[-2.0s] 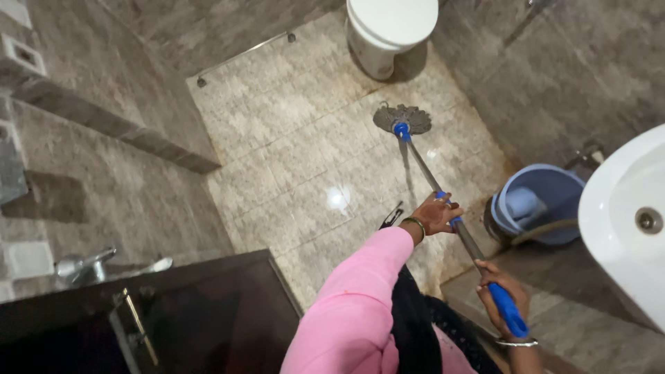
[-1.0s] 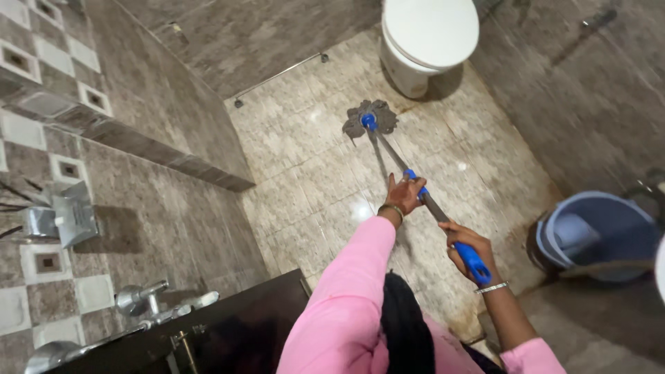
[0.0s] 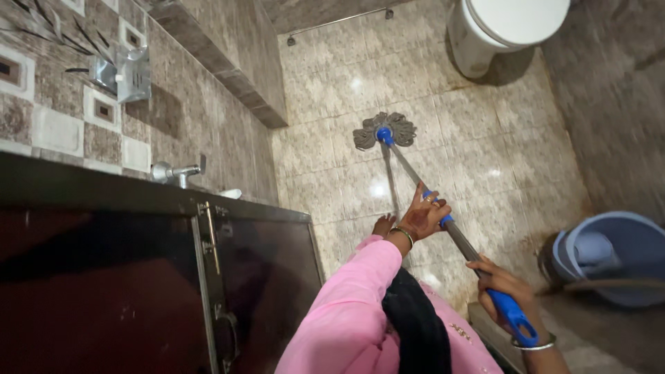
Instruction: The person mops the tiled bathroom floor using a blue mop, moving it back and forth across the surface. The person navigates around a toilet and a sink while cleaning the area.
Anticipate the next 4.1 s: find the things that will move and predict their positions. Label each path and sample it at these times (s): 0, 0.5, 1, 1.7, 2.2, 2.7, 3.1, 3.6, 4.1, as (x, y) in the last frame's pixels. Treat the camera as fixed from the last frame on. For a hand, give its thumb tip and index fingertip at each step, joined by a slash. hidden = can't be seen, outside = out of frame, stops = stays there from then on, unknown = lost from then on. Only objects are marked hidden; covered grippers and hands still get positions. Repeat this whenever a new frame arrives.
blue-handled string mop: (428, 194) (390, 93) (416, 150) (389, 116) (385, 120) (472, 190) (455, 114) (457, 119) (496, 208)
left hand: (446, 230)/(445, 212) (399, 117)/(403, 106) (447, 174)/(441, 159) (409, 132)/(411, 118) (405, 138)/(403, 120) (496, 215)/(500, 184) (471, 136)/(473, 125) (466, 142)/(473, 129) (513, 247)/(517, 225)
right hand: (479, 291)/(482, 289) (421, 147)/(422, 142) (499, 213)/(499, 207) (461, 135)/(463, 130) (449, 161)/(452, 153) (633, 304)/(582, 248) (530, 166)/(535, 155) (516, 185)/(525, 178) (579, 315)/(590, 313)

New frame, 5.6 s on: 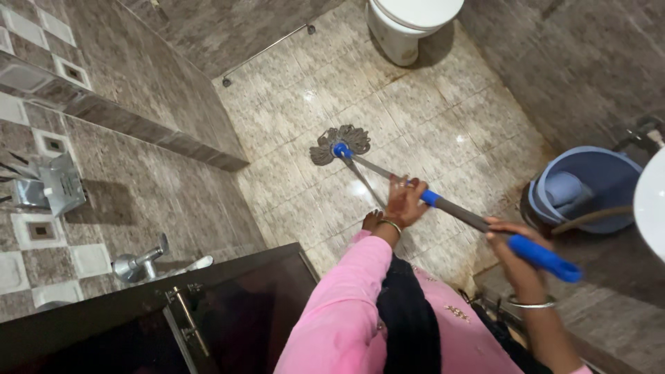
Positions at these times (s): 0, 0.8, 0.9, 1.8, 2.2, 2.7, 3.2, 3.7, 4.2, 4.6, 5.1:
blue-handled string mop: (414, 190) (360, 126) (366, 137) (365, 186) (326, 178) (388, 241) (348, 221) (344, 213) (441, 254) (422, 203) (391, 166)
left hand: (429, 205)/(425, 188) (372, 143)/(368, 127) (382, 154)/(376, 138) (387, 189)/(383, 180) (341, 182)/(339, 177) (409, 243)/(400, 233) (369, 223)/(363, 214) (356, 218)/(353, 207) (456, 258)/(457, 247) (432, 213)/(434, 208) (405, 181)/(396, 159)
right hand: (489, 234)/(493, 227) (404, 160)/(403, 150) (418, 173)/(417, 162) (435, 209)/(435, 203) (378, 211)/(374, 205) (484, 275)/(480, 269) (425, 245)/(424, 241) (411, 244)/(409, 238) (548, 336)/(555, 337) (496, 264)/(502, 264) (442, 220)/(446, 213)

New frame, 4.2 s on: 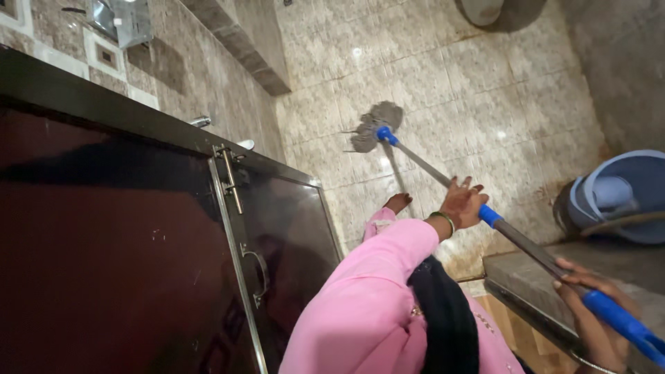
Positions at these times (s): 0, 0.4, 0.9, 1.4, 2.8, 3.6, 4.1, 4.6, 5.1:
blue-handled string mop: (468, 199) (462, 148) (440, 106) (495, 206) (515, 244) (569, 166) (533, 236) (529, 239) (583, 180)
left hand: (479, 213)/(483, 204) (467, 166)/(470, 162) (448, 131)/(444, 107) (497, 236)/(506, 205) (498, 274)/(516, 255) (539, 198)/(557, 184) (509, 272)/(530, 258) (500, 265)/(517, 258) (551, 204)/(566, 200)
right hand: (558, 286)/(566, 287) (526, 213)/(533, 214) (480, 164)/(487, 157) (549, 311)/(557, 315) (533, 349)/(539, 355) (578, 225)/(589, 229) (539, 328)/(545, 336) (530, 316)/(536, 325) (568, 232)/(584, 235)

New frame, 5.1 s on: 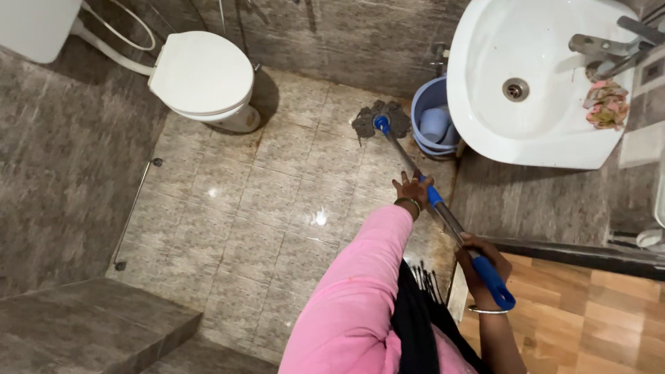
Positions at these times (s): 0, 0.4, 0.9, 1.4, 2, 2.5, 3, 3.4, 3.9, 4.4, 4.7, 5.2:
blue-handled string mop: (423, 181) (448, 244) (422, 242) (384, 185) (421, 280) (352, 215) (358, 234) (405, 302) (324, 246) (328, 262) (380, 300) (336, 274)
left hand: (429, 195)/(432, 181) (460, 252)/(454, 231) (431, 247)/(430, 232) (390, 191)/(392, 178) (436, 278)/(424, 261) (365, 212)/(360, 202) (375, 229)/(368, 217) (425, 291)/(412, 277) (345, 234)/(334, 223) (347, 247)/(338, 237) (403, 283)/(384, 272) (357, 258)/(340, 253)
right hand: (459, 250)/(467, 244) (520, 333)/(529, 325) (498, 316)/(503, 312) (435, 241)/(435, 234) (518, 341)/(518, 337) (416, 258)/(415, 256) (436, 286)/(436, 282) (512, 357)/(509, 356) (388, 278)/(387, 277) (402, 300)/(399, 298) (478, 325)/(473, 326) (404, 277)/(402, 278)

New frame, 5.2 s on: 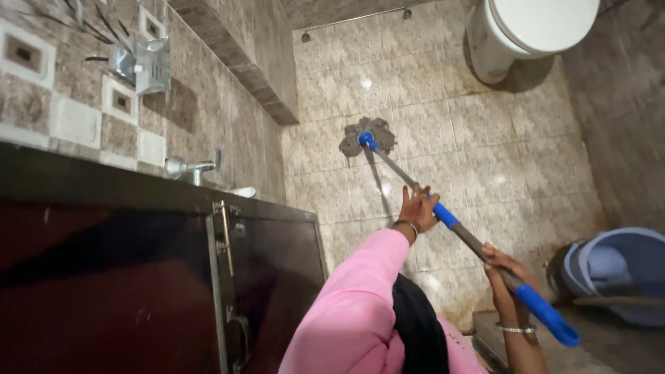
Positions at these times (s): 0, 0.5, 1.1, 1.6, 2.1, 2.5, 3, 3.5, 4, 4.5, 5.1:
blue-handled string mop: (429, 201) (413, 156) (409, 232) (354, 159) (403, 208) (455, 260) (448, 167) (429, 211) (463, 251) (502, 162) (476, 259)
left hand: (440, 217)/(435, 199) (423, 167)/(420, 154) (426, 244)/(417, 226) (364, 171)/(359, 156) (410, 215)/(405, 196) (458, 270)/(458, 248) (446, 182)/(446, 167) (422, 214)/(431, 198) (458, 263)/(465, 246) (486, 181)/(496, 165) (463, 280)/(481, 252)
right hand: (487, 263)/(488, 261) (499, 217)/(498, 216) (538, 301)/(524, 292) (425, 192)/(425, 189) (500, 280)/(502, 278) outside (541, 245)/(539, 243) (487, 311)/(488, 305) outside (546, 249)/(547, 246) outside

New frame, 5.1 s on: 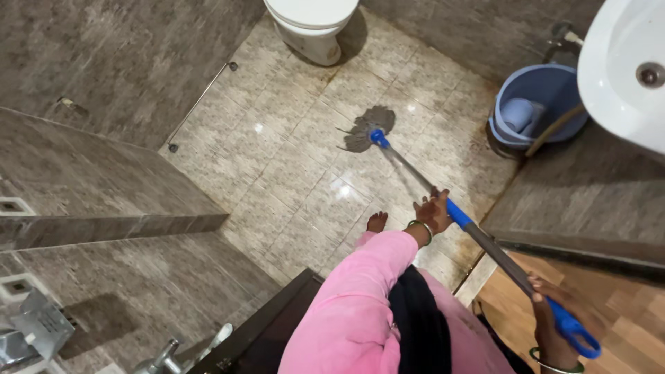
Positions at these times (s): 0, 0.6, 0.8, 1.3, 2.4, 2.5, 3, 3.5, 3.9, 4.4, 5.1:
blue-handled string mop: (444, 202) (444, 137) (441, 119) (468, 183) (495, 123) (492, 127) (437, 161) (373, 117) (354, 86) (377, 137) (324, 128)
left hand: (455, 218)/(447, 187) (451, 156)/(447, 134) (440, 132)/(443, 119) (472, 208)/(472, 182) (493, 145)/(496, 128) (496, 147)/(494, 130) (447, 174)/(440, 159) (385, 132)/(376, 117) (368, 100)/(359, 88) (395, 144)/(380, 132) (343, 132)/(327, 123)
right hand: (538, 291)/(535, 289) (521, 197)/(523, 195) (502, 174)/(502, 170) (544, 273)/(544, 269) (583, 177)/(578, 183) (587, 178)/(584, 186) (557, 202)/(555, 208) (453, 140)/(449, 140) (421, 100)/(419, 96) (484, 129)/(479, 128) (393, 100)/(392, 104)

